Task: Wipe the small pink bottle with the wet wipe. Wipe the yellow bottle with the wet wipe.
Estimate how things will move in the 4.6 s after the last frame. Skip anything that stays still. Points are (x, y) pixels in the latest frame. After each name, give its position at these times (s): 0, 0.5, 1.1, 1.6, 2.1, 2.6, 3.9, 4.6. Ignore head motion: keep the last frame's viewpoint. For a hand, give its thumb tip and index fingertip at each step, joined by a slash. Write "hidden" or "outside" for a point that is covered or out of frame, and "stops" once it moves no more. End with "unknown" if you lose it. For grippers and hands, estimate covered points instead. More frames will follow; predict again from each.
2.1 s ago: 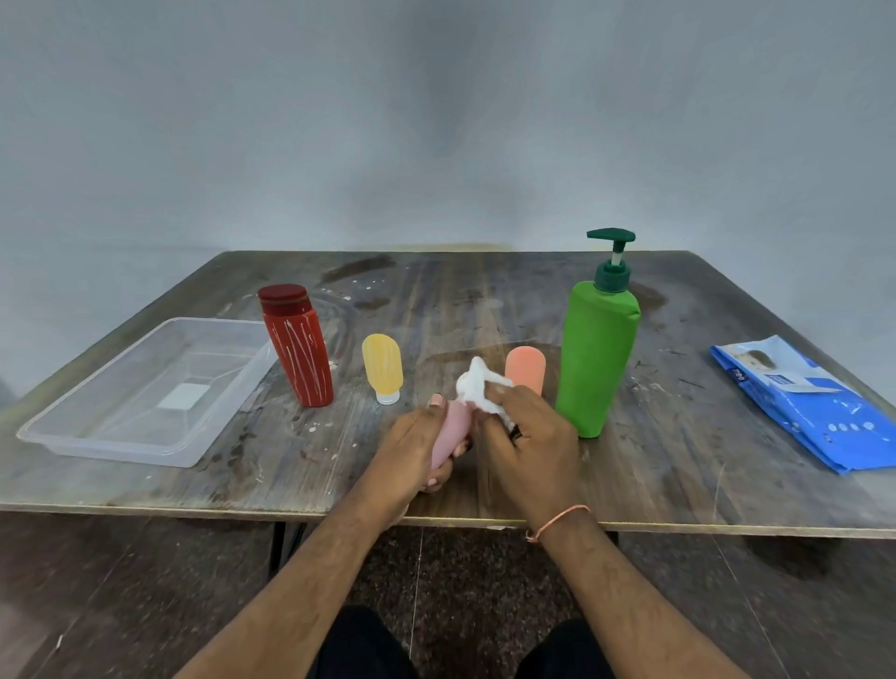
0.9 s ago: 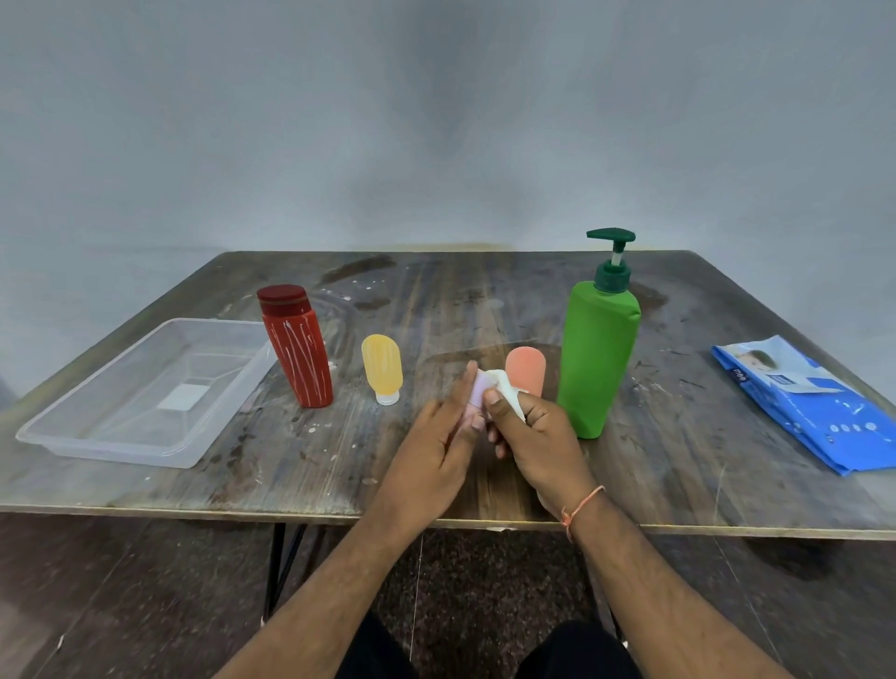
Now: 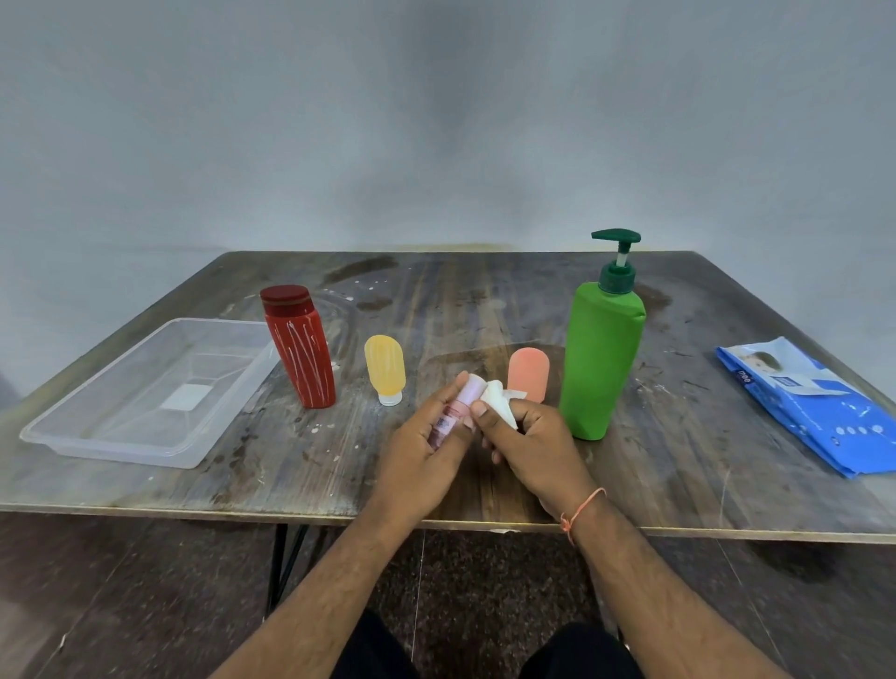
small pink bottle: (458, 410) (470, 431) (473, 426) (447, 408) (453, 399) (473, 375) (467, 371) (467, 371)
white wet wipe: (498, 402) (503, 403) (508, 398) (517, 407) (544, 418) (543, 420) (529, 425) (514, 431)
yellow squeeze bottle: (385, 368) (385, 368) (385, 368) (385, 368) (385, 368) (385, 368) (385, 368) (395, 384)
left hand: (469, 417)/(466, 372) (455, 405)/(468, 372) (455, 401)/(482, 452) (430, 393)/(457, 417) (458, 403)/(461, 387) (468, 393)/(462, 361) (413, 417)/(375, 395) (421, 419)/(400, 398)
right hand: (478, 404)/(483, 440) (481, 408)/(490, 441) (482, 405)/(489, 436) (499, 409)/(499, 437) (525, 437)/(524, 448) (523, 438)/(523, 452) (508, 446)/(512, 455) (525, 423)/(502, 442)

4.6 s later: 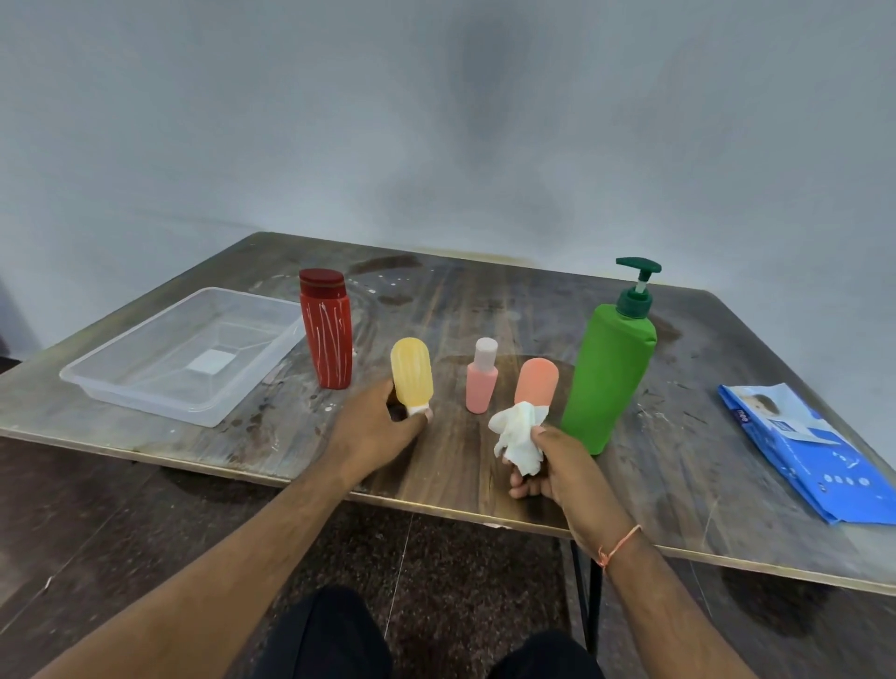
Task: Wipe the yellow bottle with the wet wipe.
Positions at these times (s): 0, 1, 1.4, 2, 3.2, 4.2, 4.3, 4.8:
white wet wipe: (518, 434) (446, 425) (473, 395) (476, 395) (472, 393) (459, 421) (456, 424) (461, 412)
yellow squeeze bottle: (412, 375) (438, 399) (442, 412) (445, 417) (449, 427) (447, 415) stops
left hand: (431, 412)/(413, 390) (442, 450)/(440, 441) (444, 456)/(441, 446) (447, 456)/(439, 447) (448, 458)/(445, 436) (444, 459)/(447, 438) stops
right hand: (530, 427)/(504, 443) (448, 433)/(451, 437) (472, 404)/(475, 414) (477, 407)/(477, 411) (479, 406)/(479, 399) (458, 430)/(472, 431) (453, 436)/(467, 434) (464, 424)/(473, 427)

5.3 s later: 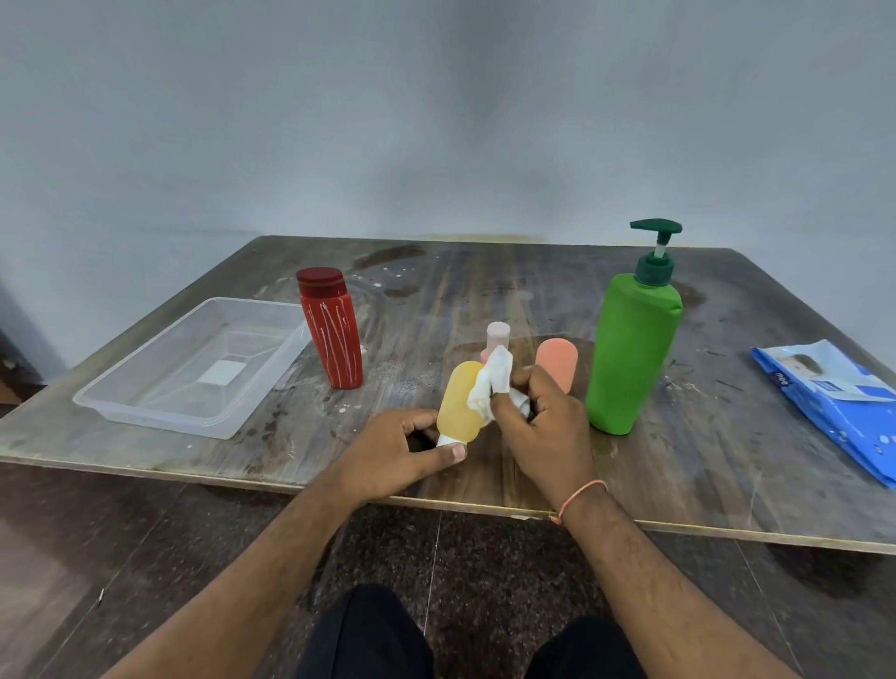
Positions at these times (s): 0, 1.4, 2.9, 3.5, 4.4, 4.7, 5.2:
white wet wipe: (494, 384) (494, 386) (491, 389) (504, 378) (499, 382) (494, 385) (459, 401)
yellow squeeze bottle: (461, 402) (467, 423) (461, 410) (468, 407) (448, 383) (459, 407) (479, 387)
left hand: (461, 449)/(464, 435) (467, 461)/(473, 423) (460, 454)/(464, 428) (454, 451)/(462, 425) (429, 401)/(444, 412) (445, 413)/(448, 434) (441, 408)/(458, 423)
right hand: (496, 391)/(501, 390) (508, 388)/(508, 378) (498, 394)/(496, 388) (501, 394)/(503, 386) (507, 387)/(505, 379) (508, 389)/(506, 373) (473, 406)/(472, 393)

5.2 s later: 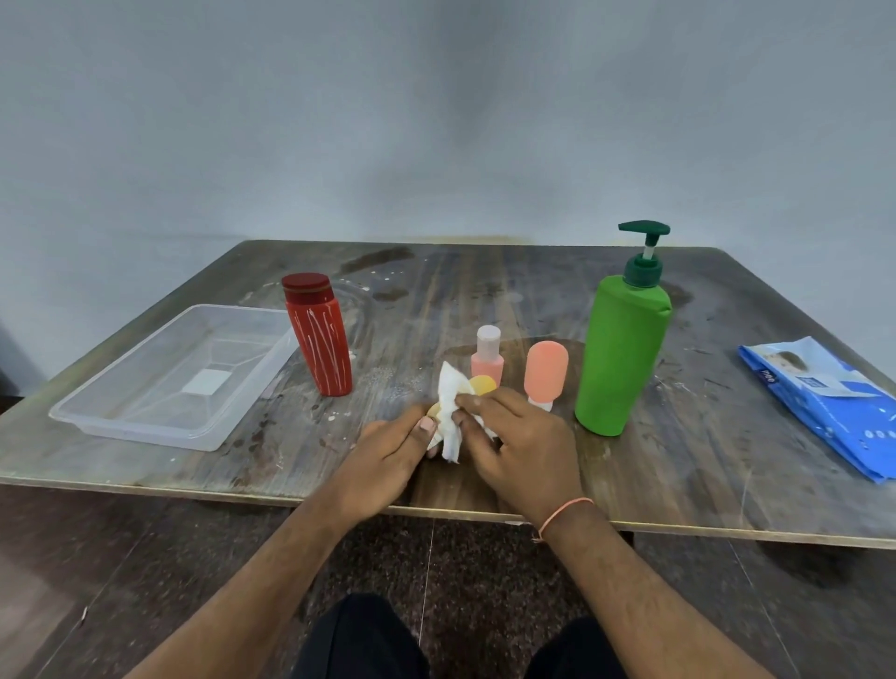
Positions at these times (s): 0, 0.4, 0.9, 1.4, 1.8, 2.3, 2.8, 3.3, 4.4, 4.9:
white wet wipe: (451, 406) (449, 400) (483, 384) (438, 406) (469, 386) (486, 376) (421, 425) (483, 381) (422, 411) (480, 377)
yellow squeeze bottle: (470, 392) (459, 415) (449, 406) (457, 392) (435, 401) (435, 391) (447, 388) (448, 408) (452, 386) (444, 400)
left hand: (433, 414)/(450, 429) (433, 417)/(446, 441) (417, 406)/(446, 407) (415, 397)/(439, 430) (409, 395)/(437, 420) (396, 392)/(426, 403) (403, 390)/(430, 406) (416, 402)/(439, 427) (414, 405)/(436, 397) (413, 403)/(442, 414)
right hand: (465, 411)/(464, 398) (470, 410)/(461, 394) (494, 389)/(493, 379) (461, 413)/(454, 403) (479, 398)/(475, 386) (497, 391)/(495, 374) (441, 436)/(437, 431) (500, 382)/(499, 366) (448, 429)/(429, 403) (495, 378)/(498, 360)

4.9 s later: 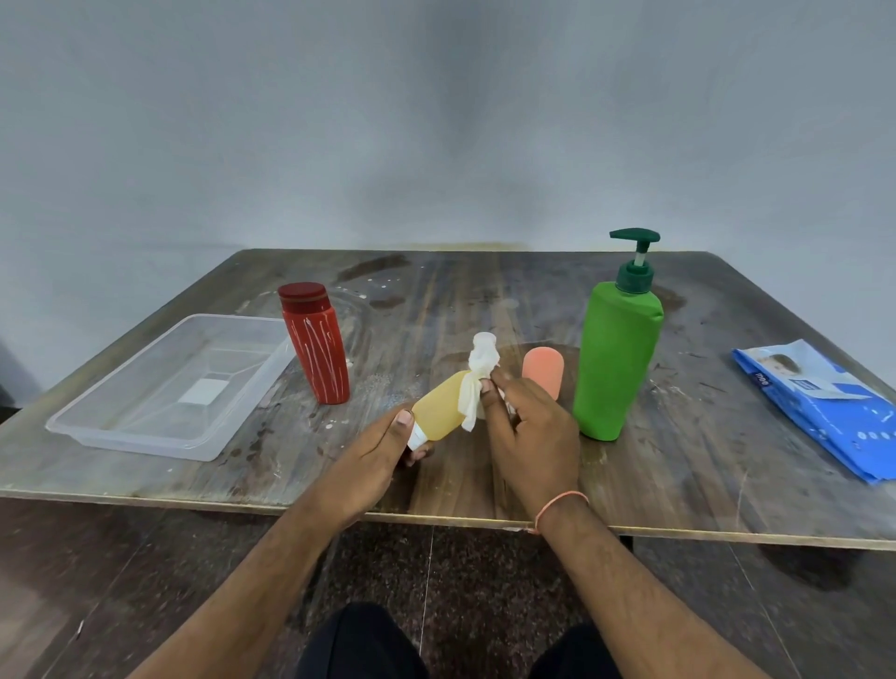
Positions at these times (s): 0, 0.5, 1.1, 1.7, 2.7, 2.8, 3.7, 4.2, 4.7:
white wet wipe: (476, 384) (474, 379) (457, 384) (424, 434) (427, 437) (427, 437) (500, 430) (521, 436) (516, 435)
yellow squeeze bottle: (441, 407) (435, 400) (427, 393) (428, 388) (430, 387) (429, 386) (392, 369) (431, 379) (443, 370)
left hand: (410, 411)/(438, 421) (400, 401)/(428, 394) (394, 401)/(425, 423) (389, 404)/(420, 429) (397, 397)/(421, 443) (397, 397)/(423, 445) (418, 406)/(417, 391) (440, 411)/(438, 390) (444, 405)/(438, 379)
right hand: (491, 384)/(494, 366) (480, 388)/(469, 380) (458, 404)/(446, 398) (430, 433)/(456, 459) (427, 441)/(446, 463) (427, 441)/(448, 465) (499, 434)/(487, 438) (521, 442)/(510, 441) (517, 442)/(508, 441)

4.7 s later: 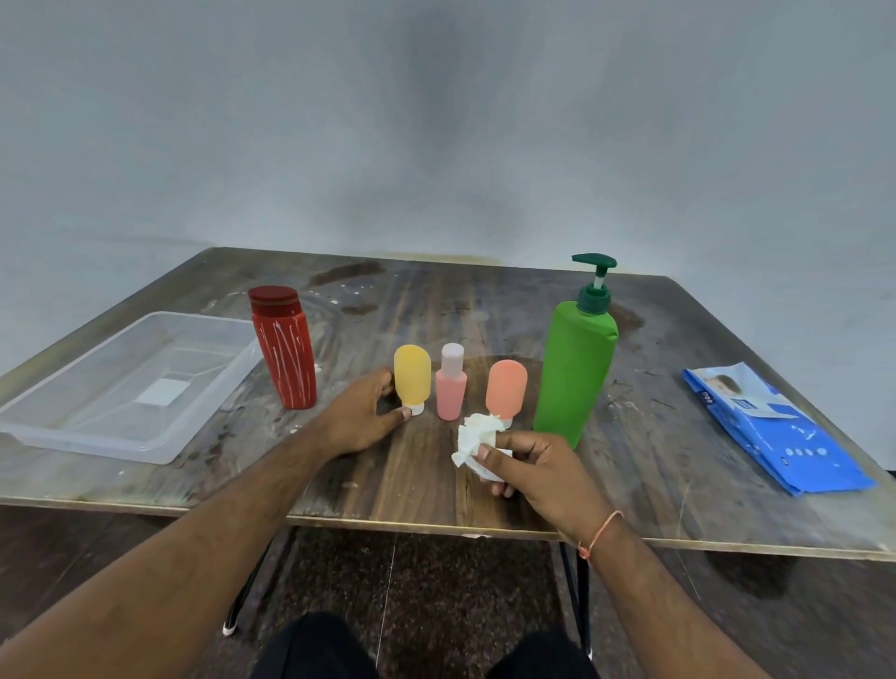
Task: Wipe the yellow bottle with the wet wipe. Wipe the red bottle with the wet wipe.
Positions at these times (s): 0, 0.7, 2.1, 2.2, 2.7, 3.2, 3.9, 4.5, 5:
white wet wipe: (479, 444) (476, 443) (469, 446) (467, 448) (418, 420) (370, 458) (370, 463) (369, 471) (391, 416)
red bottle with white streaks: (284, 347) (281, 348) (314, 371) (330, 379) (373, 393) (364, 379) (367, 381) (388, 384) (406, 410)
left hand: (411, 413)/(407, 387) (296, 386)/(251, 364) (282, 342)/(328, 355) (273, 355)/(344, 358) (322, 359)/(401, 375) (316, 357)/(393, 375) (322, 359)/(397, 378) (357, 359)/(418, 391) (378, 379)/(425, 407)
right hand: (480, 450)/(471, 450) (477, 451)/(469, 451) (472, 451)/(464, 451) (471, 453)/(463, 453) (425, 431)/(431, 410) (381, 466)/(380, 456) (381, 469)/(383, 461) (385, 468)/(381, 463) (412, 422)/(406, 407)

